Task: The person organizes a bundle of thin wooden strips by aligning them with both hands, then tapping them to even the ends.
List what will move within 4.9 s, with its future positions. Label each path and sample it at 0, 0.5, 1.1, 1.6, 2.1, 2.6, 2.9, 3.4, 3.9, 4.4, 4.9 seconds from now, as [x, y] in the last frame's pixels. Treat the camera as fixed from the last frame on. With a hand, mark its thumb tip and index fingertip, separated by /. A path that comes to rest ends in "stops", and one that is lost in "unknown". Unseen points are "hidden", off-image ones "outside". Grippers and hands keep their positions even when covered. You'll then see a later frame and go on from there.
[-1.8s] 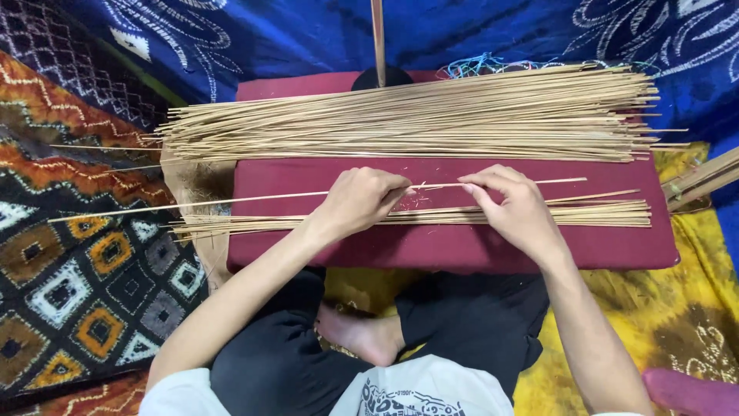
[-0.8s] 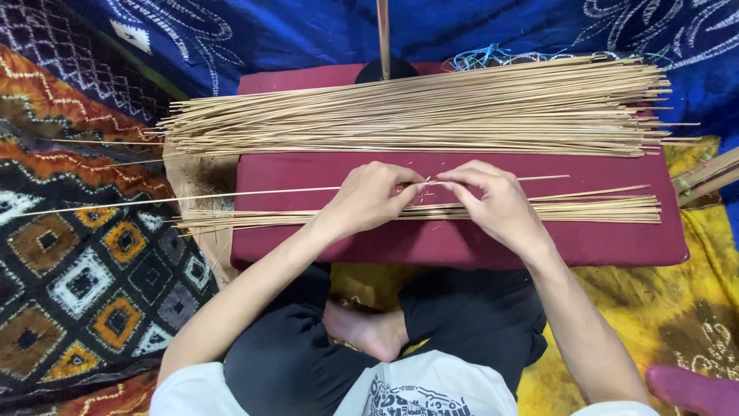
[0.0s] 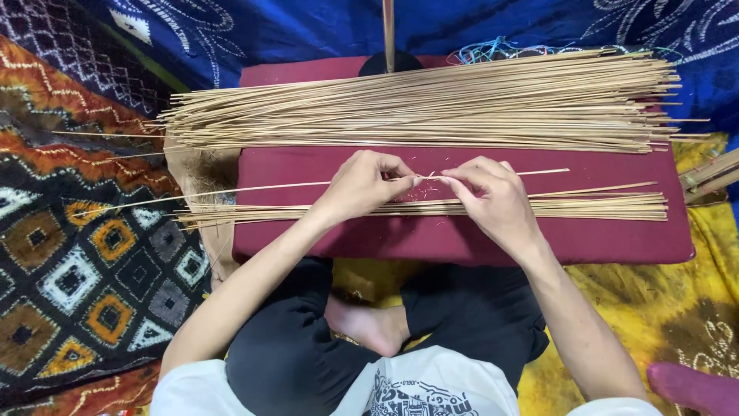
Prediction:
thin wooden strip: [314, 184] [311, 182] [302, 187] [279, 193] [256, 191] [237, 186] [232, 189] [231, 188] [241, 184] [230, 185] [222, 181]
left hand: [409, 185]/[414, 187] [405, 186]/[412, 189] [406, 189]/[416, 188] [418, 189]/[427, 191] [421, 178]/[428, 178] [416, 180]/[415, 185] stops
right hand: [448, 181]/[442, 176] [442, 180]/[437, 175] [442, 186]/[437, 179] [443, 187]/[439, 181] [468, 173]/[465, 165] [459, 178]/[450, 172] [453, 181]/[445, 174] [452, 178]/[443, 173] [452, 181]/[442, 174] stops

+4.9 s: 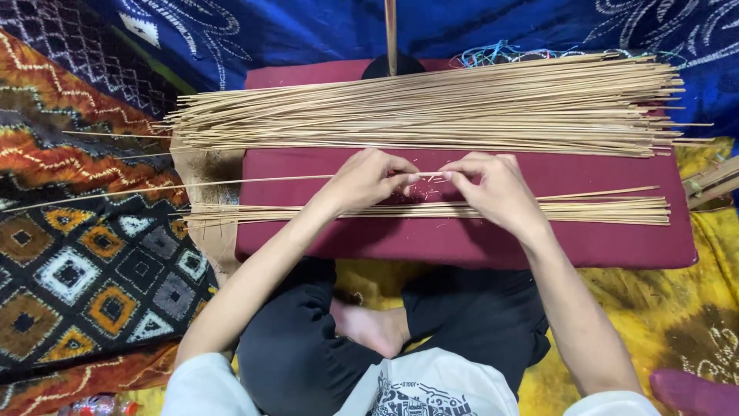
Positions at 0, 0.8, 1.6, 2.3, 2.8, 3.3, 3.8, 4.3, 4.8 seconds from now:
thin wooden strip: [231, 181] [219, 187] [212, 186] [208, 192] [207, 188] [205, 190] [205, 199] stops
left hand: [409, 179]/[418, 185] [405, 179]/[400, 195] [407, 183]/[414, 194] [417, 192]/[414, 208] [409, 186]/[414, 198] stops
right hand: [453, 180]/[441, 174] [448, 177]/[438, 174] [445, 185]/[434, 181] [440, 191]/[429, 188] [447, 186]/[435, 182] [454, 186]/[443, 183] [441, 186]/[431, 182] [436, 184]/[426, 182] [434, 190]/[427, 186]

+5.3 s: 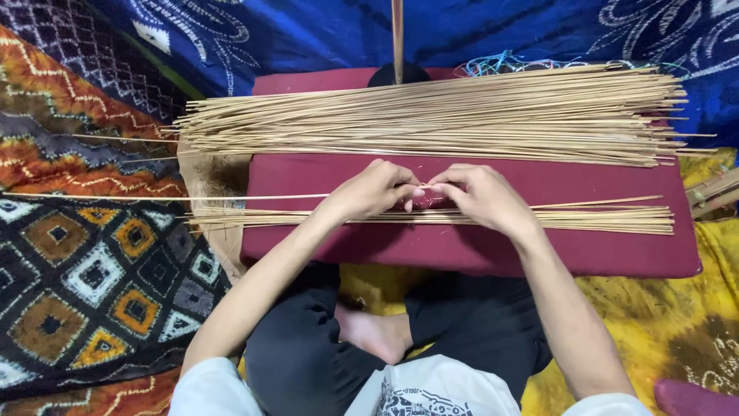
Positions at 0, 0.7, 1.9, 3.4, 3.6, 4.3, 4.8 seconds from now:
thin wooden strip: [210, 198] [209, 186] [210, 197] [203, 192] [205, 188] [234, 189] [252, 198]
left hand: [413, 192]/[418, 201] [409, 182]/[415, 193] [424, 179]/[425, 178] [425, 182]/[439, 182] [436, 181]/[440, 180] [440, 185]/[445, 187] [441, 185]/[432, 187]
right hand: [441, 192]/[433, 190] [461, 176]/[449, 174] [473, 174]/[465, 168] [501, 158]/[484, 172] [455, 181]/[451, 189] [466, 174]/[471, 199] [481, 168]/[479, 185]

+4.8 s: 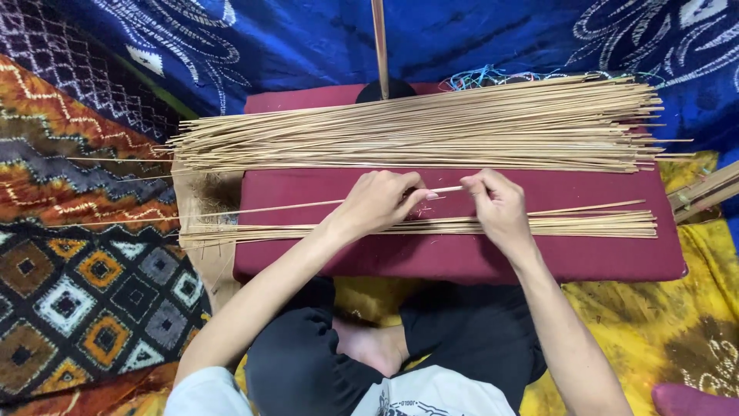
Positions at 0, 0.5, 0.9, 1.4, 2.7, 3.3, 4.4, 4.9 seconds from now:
thin wooden strip: [242, 211] [260, 201] [272, 208] [308, 206] [403, 187] [432, 192] [458, 187] [472, 186]
left hand: [427, 194]/[420, 196] [413, 191]/[414, 194] [416, 200]/[419, 205] [416, 193]/[417, 199] [402, 190]/[406, 195] [388, 208]/[404, 199] [394, 198]/[407, 196] [395, 199]/[407, 196]
right hand: [466, 176]/[465, 193] [448, 189]/[451, 186] [449, 199]/[444, 196] [464, 192]/[459, 189] [454, 191]/[449, 188] [431, 197]/[426, 195] stops

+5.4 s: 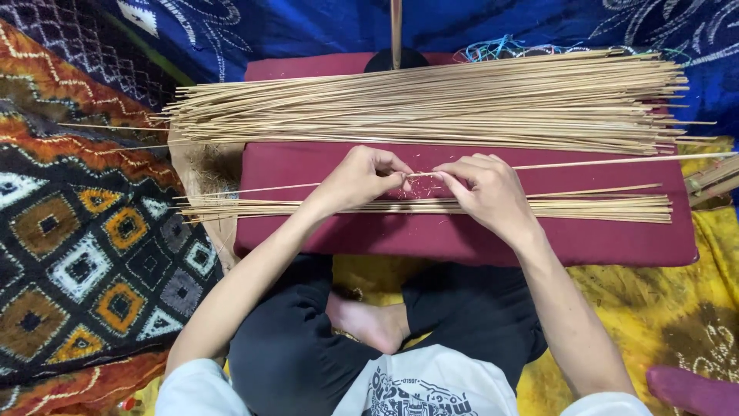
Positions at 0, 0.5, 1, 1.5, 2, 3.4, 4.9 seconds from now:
thin wooden strip: [479, 170] [481, 174] [478, 174] [468, 176] [451, 177] [428, 176] [506, 180]
left hand: [401, 181]/[413, 179] [402, 184]/[413, 184] [403, 183]/[412, 183] [403, 186]/[411, 182] [403, 184]/[414, 184] [397, 182]/[402, 194] [408, 186]/[412, 198]
right hand: [441, 177]/[436, 176] [442, 179]/[438, 176] [439, 180]/[435, 177] [439, 180]/[435, 179] [444, 181]/[437, 177] [428, 182]/[415, 178] [437, 191]/[423, 187]

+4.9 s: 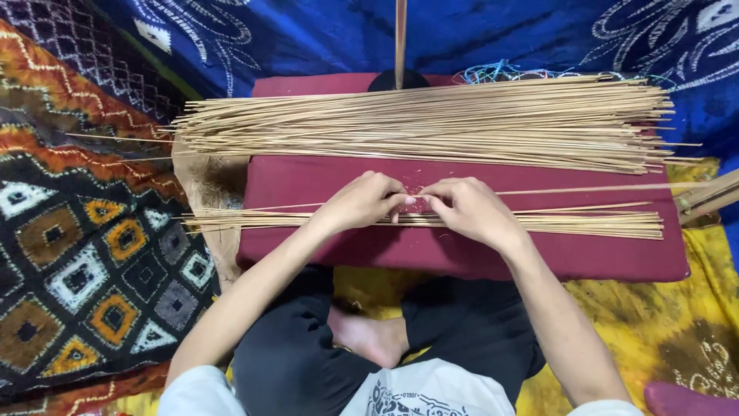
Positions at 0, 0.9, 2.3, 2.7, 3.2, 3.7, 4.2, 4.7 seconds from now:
thin wooden strip: [499, 193] [543, 182] [583, 192] [595, 191] [598, 206] [600, 200] [609, 196] [621, 193]
left hand: [405, 198]/[409, 210] [400, 199]/[405, 211] [372, 190]/[380, 196] [375, 191]/[381, 196] [366, 192]/[368, 198] [373, 196]/[379, 201] [379, 203]/[383, 209] [379, 197]/[382, 198]
right hand: [433, 203]/[419, 200] [424, 202]/[411, 199] [436, 192]/[427, 191] [430, 194]/[422, 192] [414, 197]/[404, 194] [408, 200]/[397, 195] [405, 204]/[395, 199] [397, 200]/[386, 197]

